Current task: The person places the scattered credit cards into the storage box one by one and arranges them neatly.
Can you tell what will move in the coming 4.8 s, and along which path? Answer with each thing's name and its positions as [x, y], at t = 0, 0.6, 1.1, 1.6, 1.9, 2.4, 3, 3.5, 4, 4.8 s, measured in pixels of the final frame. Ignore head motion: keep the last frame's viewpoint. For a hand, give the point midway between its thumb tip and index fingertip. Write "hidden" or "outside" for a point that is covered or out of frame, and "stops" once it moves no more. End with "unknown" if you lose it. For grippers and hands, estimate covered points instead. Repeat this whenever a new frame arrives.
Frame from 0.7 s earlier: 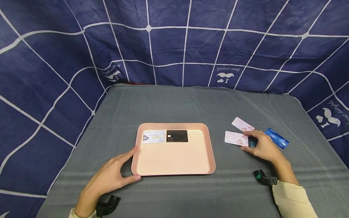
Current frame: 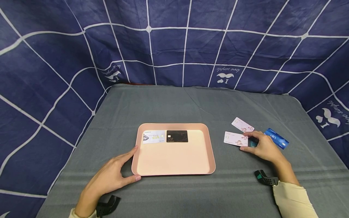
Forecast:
pink floral VIP card: [236, 139] [235, 135] [233, 135] [230, 134] [225, 133] [218, 129] [207, 130] [196, 128] [186, 128] [173, 128]
right hand: [242, 144] [242, 140] [240, 140] [237, 139] [232, 139] [224, 135] [213, 134] [202, 132] [193, 132] [178, 132]

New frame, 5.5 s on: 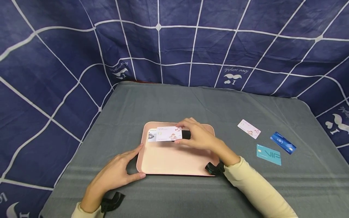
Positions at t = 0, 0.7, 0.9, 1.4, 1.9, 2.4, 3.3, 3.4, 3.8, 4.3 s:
pink floral VIP card: [169, 134] [163, 141] [163, 144] [165, 149] [162, 149] [160, 148] stops
right hand: [173, 136] [166, 143] [166, 145] [168, 151] [166, 152] [165, 152] [162, 151] [162, 150] [166, 149] [174, 143]

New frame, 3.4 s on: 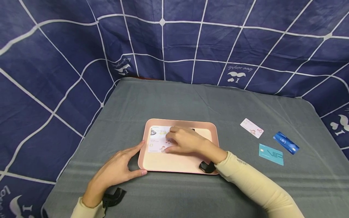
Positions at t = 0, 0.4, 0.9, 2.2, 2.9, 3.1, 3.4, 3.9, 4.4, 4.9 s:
right hand: [164, 148] [168, 147] [176, 141] [231, 108] [247, 112] [250, 116] [254, 125] [257, 133] stops

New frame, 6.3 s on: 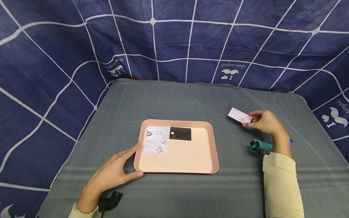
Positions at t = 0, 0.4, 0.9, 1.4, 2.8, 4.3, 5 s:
pink floral VIP card: [240, 116] [236, 114] [229, 115] [221, 118] [201, 127] [187, 142] [183, 146]
right hand: [246, 121] [243, 119] [236, 121] [227, 123] [208, 132] [194, 146] [191, 152]

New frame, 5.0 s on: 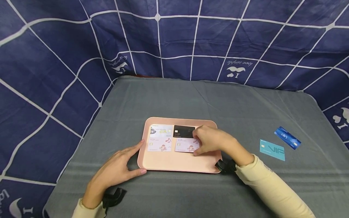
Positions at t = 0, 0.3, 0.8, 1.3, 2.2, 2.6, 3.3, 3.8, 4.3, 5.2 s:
right hand: [194, 151] [193, 152] [191, 152] [190, 151] [186, 148] [190, 146] [219, 144] [242, 143] [260, 145] [273, 150]

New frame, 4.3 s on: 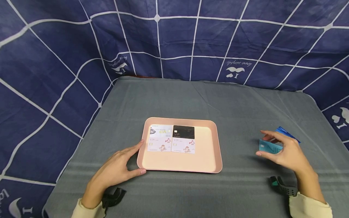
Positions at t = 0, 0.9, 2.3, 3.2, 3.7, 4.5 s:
teal VIP card: [271, 148] [271, 148] [272, 150] [273, 151] [271, 150] [262, 147]
right hand: [260, 145] [272, 150] [280, 155] [281, 156] [280, 155] [270, 149]

